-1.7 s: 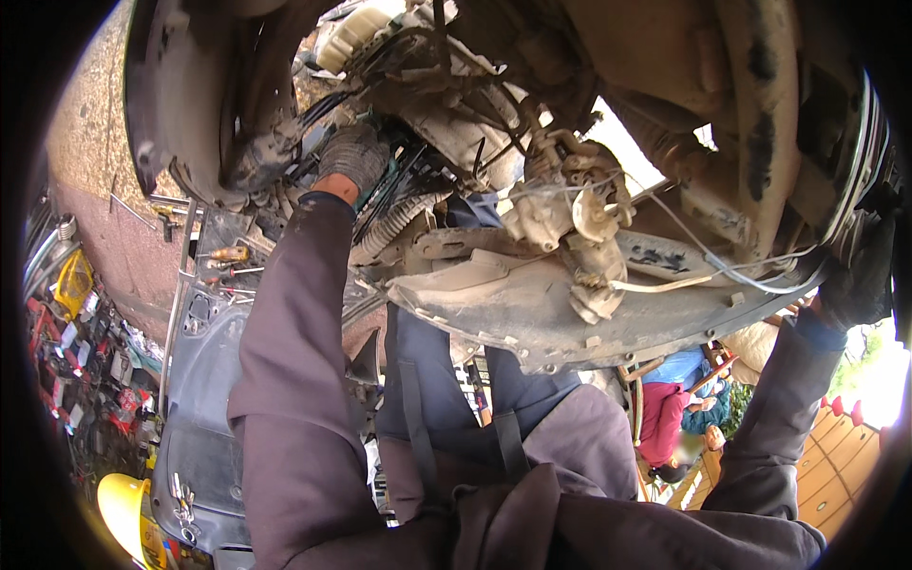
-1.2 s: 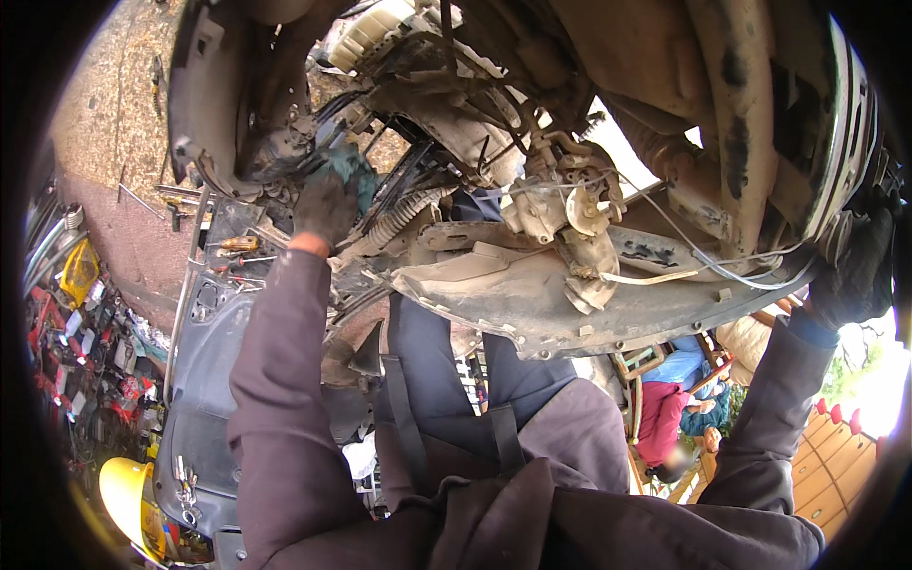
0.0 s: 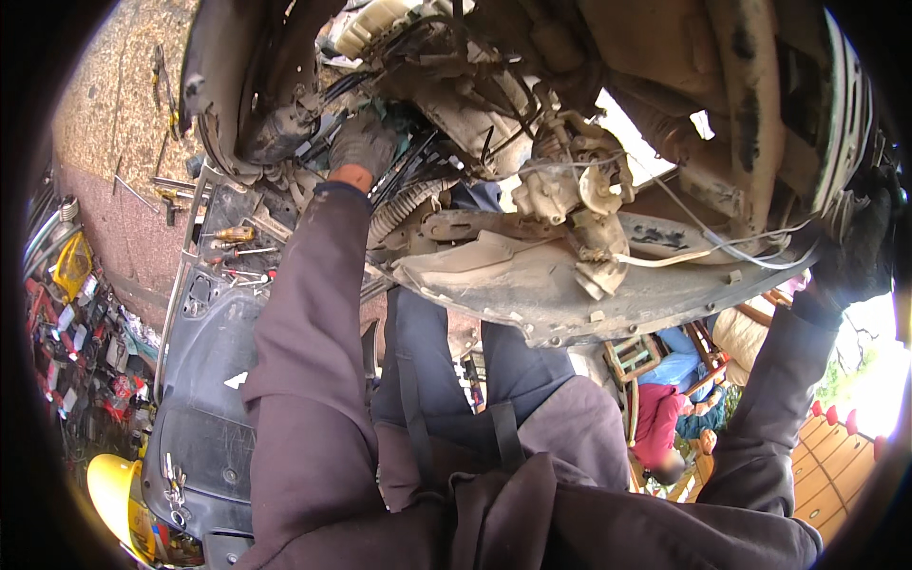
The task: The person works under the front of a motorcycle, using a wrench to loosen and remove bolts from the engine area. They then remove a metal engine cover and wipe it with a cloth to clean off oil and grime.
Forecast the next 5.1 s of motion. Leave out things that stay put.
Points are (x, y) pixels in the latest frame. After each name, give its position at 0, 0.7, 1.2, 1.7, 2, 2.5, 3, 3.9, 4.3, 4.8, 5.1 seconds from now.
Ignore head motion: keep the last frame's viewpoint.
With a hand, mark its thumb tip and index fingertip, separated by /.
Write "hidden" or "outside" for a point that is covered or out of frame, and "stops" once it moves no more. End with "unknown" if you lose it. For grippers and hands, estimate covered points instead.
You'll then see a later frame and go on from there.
teal cleaning cloth: (395, 138) (325, 174) (336, 174) (299, 289) (297, 363) (348, 320) (312, 305) stops
black utility knife with red end: (269, 275) (269, 275) (269, 275) (269, 275) (269, 275) (269, 275) (240, 259) (276, 279) (262, 371) (389, 347) (401, 347)
left hand: (384, 136)/(376, 130) (396, 126)/(390, 120) (345, 187)/(339, 180) (272, 283)/(272, 293) (279, 356)/(277, 347) (340, 310)/(339, 313) (246, 244)/(249, 249) (292, 268)/(284, 271) (284, 343)/(252, 347) (367, 364)/(364, 356) (367, 354)/(362, 348)
right hand: (856, 184)/(878, 172) (854, 180)/(876, 168) (871, 192)/(882, 172) (850, 167)/(858, 148) (852, 149)/(858, 125) (866, 148)/(867, 117) unknown

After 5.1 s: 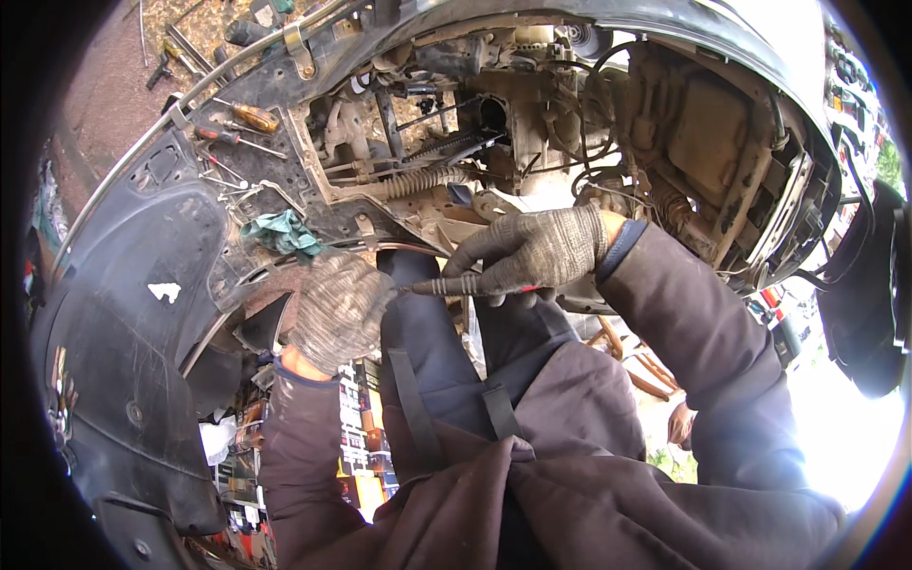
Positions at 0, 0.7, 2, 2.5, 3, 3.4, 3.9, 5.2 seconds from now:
black utility knife with red end: (459, 286) (491, 123) (490, 210) (512, 166) (512, 169) (505, 178) (494, 187) (460, 186)
left hand: (373, 296)/(375, 288) (290, 238)/(257, 237) (459, 139)/(453, 144) (402, 143)/(399, 137) (405, 127)/(411, 125) (405, 130)/(412, 128) (401, 132)/(404, 127) (400, 130)/(401, 130)
right hand: (485, 293)/(459, 279) (501, 164)/(492, 131) (463, 162)/(457, 167) (482, 134)/(479, 134) (471, 139)/(464, 137) (478, 154)/(465, 140) (470, 166)/(452, 148) (434, 145)/(420, 136)

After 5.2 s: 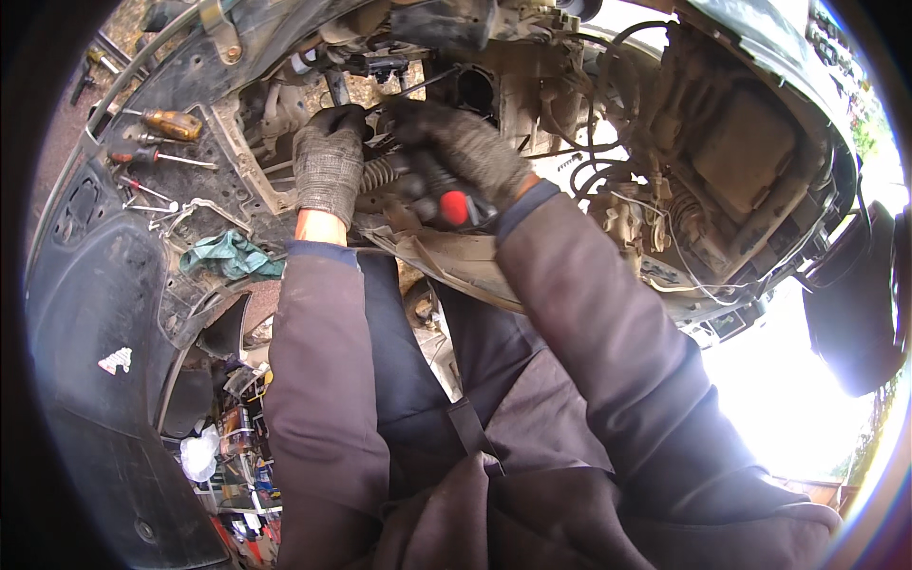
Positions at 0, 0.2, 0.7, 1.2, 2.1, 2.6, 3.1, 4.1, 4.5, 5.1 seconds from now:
teal cleaning cloth: (231, 255) (231, 255) (231, 255) (228, 262) (295, 202) (300, 194) (323, 132) (328, 179) (315, 235) (310, 238)
black utility knife with red end: (442, 190) (408, 193) (319, 208) (252, 223) hidden hidden hidden hidden hidden hidden
left hand: (356, 113)/(357, 112) (347, 115)/(347, 116) (304, 172)/(297, 161) (215, 297)/(211, 296) (404, 138)/(377, 108) (441, 101)/(441, 80) (441, 71)/(422, 64) (411, 69)/(406, 64) (420, 76)/(411, 67) (397, 78)/(390, 71)
right hand: (407, 138)/(385, 123) (464, 138)/(459, 119) (441, 126)/(425, 113) (283, 270)/(269, 230) (418, 86)/(442, 85) (480, 131)/(476, 111) (797, 305)/(797, 288) (765, 274)/(782, 277) (759, 271)/(776, 275) (755, 266)/(773, 268)

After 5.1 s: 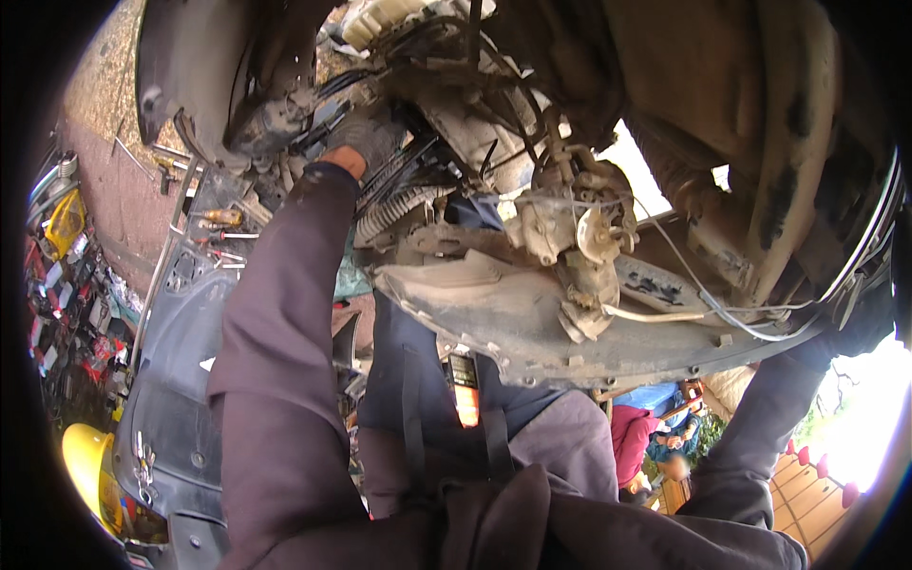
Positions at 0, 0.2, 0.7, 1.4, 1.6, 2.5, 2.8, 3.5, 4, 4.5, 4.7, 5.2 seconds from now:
teal cleaning cloth: (351, 274) (346, 270) (337, 274) (329, 268) (326, 269) (350, 281) (364, 284) (338, 266) (339, 273) (323, 271) (310, 280) (314, 255)
left hand: (385, 124)/(384, 118) (389, 130)/(383, 124) (368, 148)/(365, 140) (337, 178)/(328, 169) (320, 190)/(307, 189) (370, 201)/(359, 193) (426, 161)/(413, 153) (371, 154)/(367, 139) (382, 160)/(379, 149) (309, 232)/(304, 224) (283, 266)/(274, 256) (386, 128)/(385, 120)
right hand: (861, 248)/(884, 249) (861, 250)/(883, 249) (862, 256)/(885, 253) (858, 259)/(879, 252) (846, 259)/(873, 254) (849, 254)/(874, 256) (849, 253)/(874, 257) (857, 255)/(878, 253) (856, 251)/(880, 250) (866, 252)/(888, 248) (882, 266)/(898, 246) (878, 255)/(892, 242)

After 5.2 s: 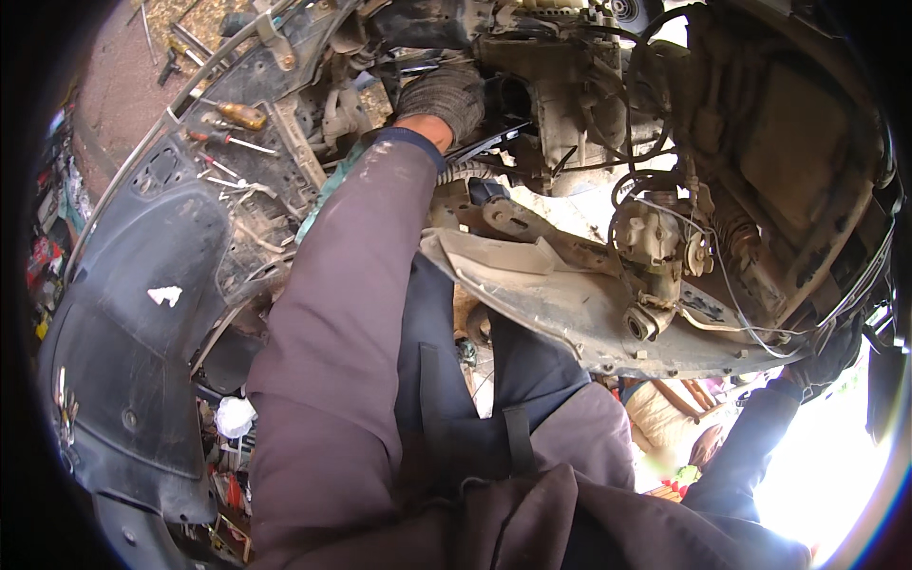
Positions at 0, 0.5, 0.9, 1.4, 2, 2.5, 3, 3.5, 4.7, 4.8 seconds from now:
teal cleaning cloth: (328, 197) (344, 213) (299, 242) (306, 238) (306, 238) (306, 238) (306, 238) (306, 238) hidden hidden
left hand: (469, 93)/(463, 85) (327, 154)/(320, 151) (237, 245)/(235, 235) (187, 327)/(217, 278) (492, 460)/(534, 426) (732, 457)/(725, 425) (670, 517)/(670, 491) (432, 512)/(436, 500) (233, 457)/(237, 456) (228, 461)/(232, 458)
right hand: (840, 321)/(852, 314) (839, 316)/(853, 309) (842, 306)/(851, 295) (840, 329)/(850, 315) (686, 414)/(687, 401) (668, 397)/(664, 386) (641, 387)/(635, 383) (707, 352)/(703, 340) (413, 460)/(428, 438) (410, 462)/(422, 439)

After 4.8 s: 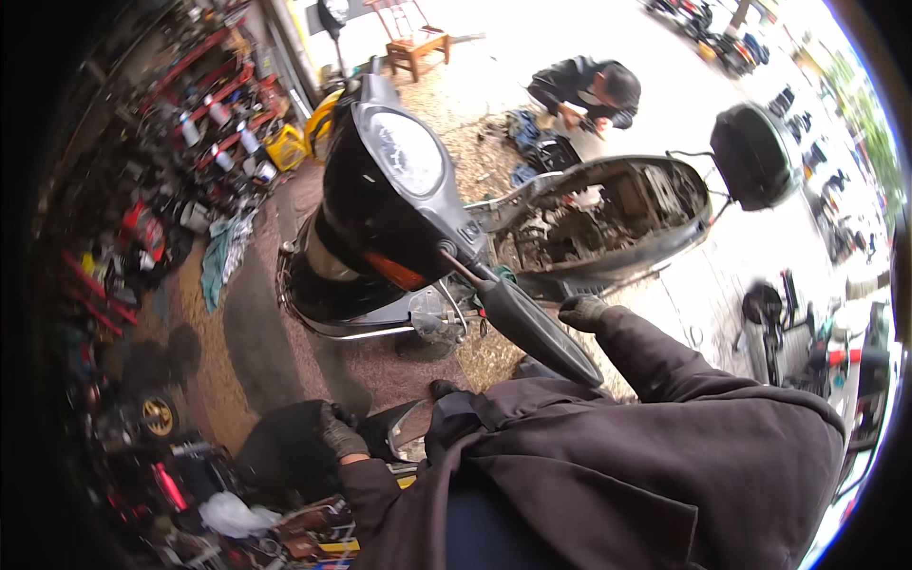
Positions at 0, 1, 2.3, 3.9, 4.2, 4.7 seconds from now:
left hand: (324, 403)/(330, 406) (224, 381)/(224, 382) (126, 393)/(126, 394) (108, 270)/(108, 262) (120, 246)/(121, 249) (96, 157)/(104, 144)
right hand: (559, 317)/(563, 314) (449, 367)/(450, 357) (132, 299)/(135, 295) (98, 256)/(101, 252) (125, 247)/(130, 245) (151, 272)/(156, 275)

